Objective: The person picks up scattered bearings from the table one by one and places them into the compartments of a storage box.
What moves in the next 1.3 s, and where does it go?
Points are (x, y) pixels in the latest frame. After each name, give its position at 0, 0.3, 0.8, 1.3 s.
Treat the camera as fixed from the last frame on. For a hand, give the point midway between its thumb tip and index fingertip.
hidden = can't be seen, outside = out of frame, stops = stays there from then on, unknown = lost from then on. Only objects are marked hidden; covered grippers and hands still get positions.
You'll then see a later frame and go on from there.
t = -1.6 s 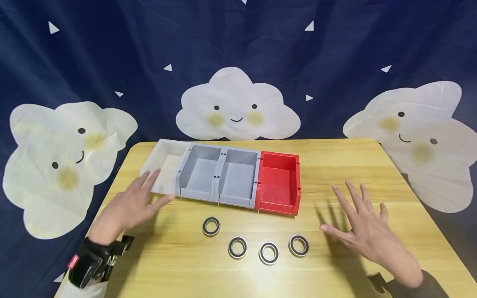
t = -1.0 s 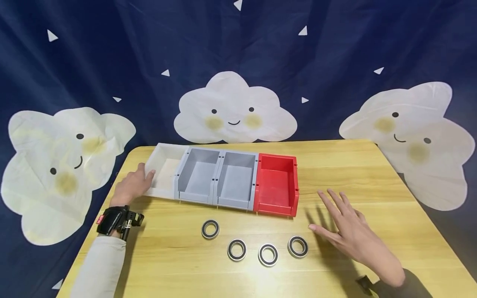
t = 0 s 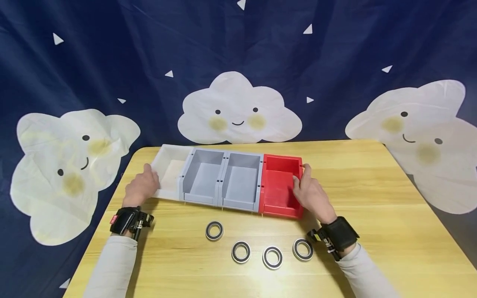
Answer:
left hand: (150, 174) (151, 174) (156, 164) (160, 168)

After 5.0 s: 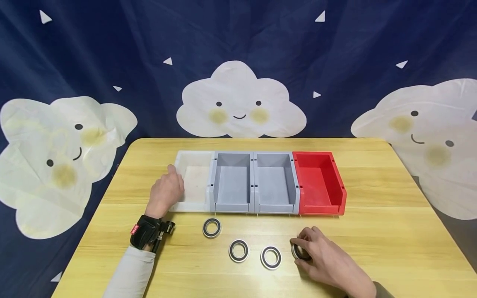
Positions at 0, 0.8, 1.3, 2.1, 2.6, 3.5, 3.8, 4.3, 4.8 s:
black and silver bearing: (301, 250) (316, 201) (323, 170) (314, 168) (310, 173) (309, 175) stops
right hand: (295, 254) (307, 205) (315, 174) (308, 170) (305, 176) (306, 177) (310, 168) (264, 242) (259, 269)

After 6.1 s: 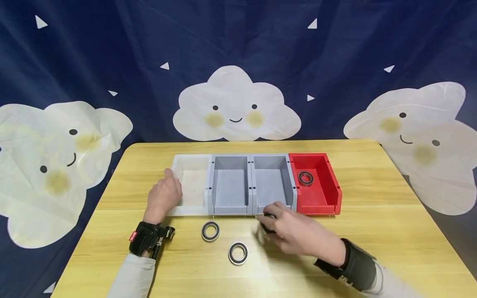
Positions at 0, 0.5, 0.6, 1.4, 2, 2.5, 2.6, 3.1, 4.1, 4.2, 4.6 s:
black and silver bearing: (271, 223) (276, 180) (277, 172) (270, 164) (265, 175) (265, 179) stops
right hand: (263, 229) (267, 185) (267, 177) (263, 170) (262, 180) (264, 184) (263, 184) (262, 182) (321, 156) (326, 159) (328, 177)

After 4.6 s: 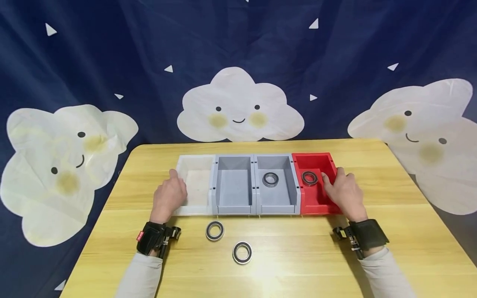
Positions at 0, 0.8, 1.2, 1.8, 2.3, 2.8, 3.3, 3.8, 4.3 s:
black and silver bearing: (242, 252) (242, 252) (242, 252) (243, 252) (243, 251) (240, 233) (229, 185) (229, 161) (233, 163)
left hand: (177, 180) (179, 176) (240, 220) (248, 260) (245, 262) (247, 238) (237, 188) (238, 162) (241, 165)

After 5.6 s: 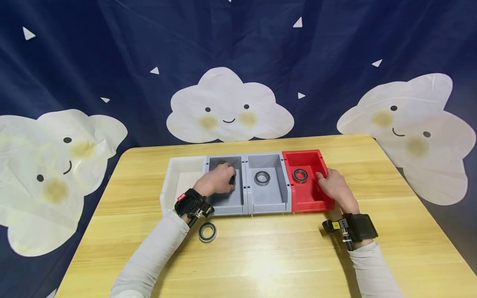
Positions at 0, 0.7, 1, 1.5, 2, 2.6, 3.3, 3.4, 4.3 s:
black and silver bearing: (207, 232) (207, 232) (207, 232) (207, 232) (207, 231) (208, 231) (207, 232) (205, 229) (182, 176)
left hand: (233, 184) (230, 184) (220, 182) (205, 213) (208, 231) (213, 232) (210, 235) (209, 231) (185, 180)

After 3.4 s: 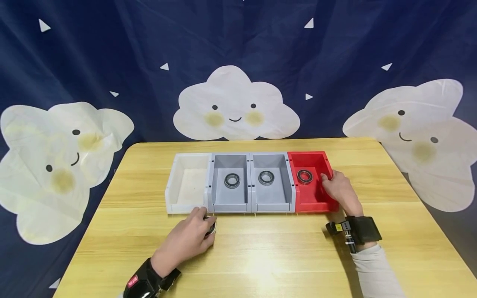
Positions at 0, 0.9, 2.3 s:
black and silver bearing: (209, 225) (189, 172) (197, 178)
left hand: (213, 228) (191, 176) (200, 182)

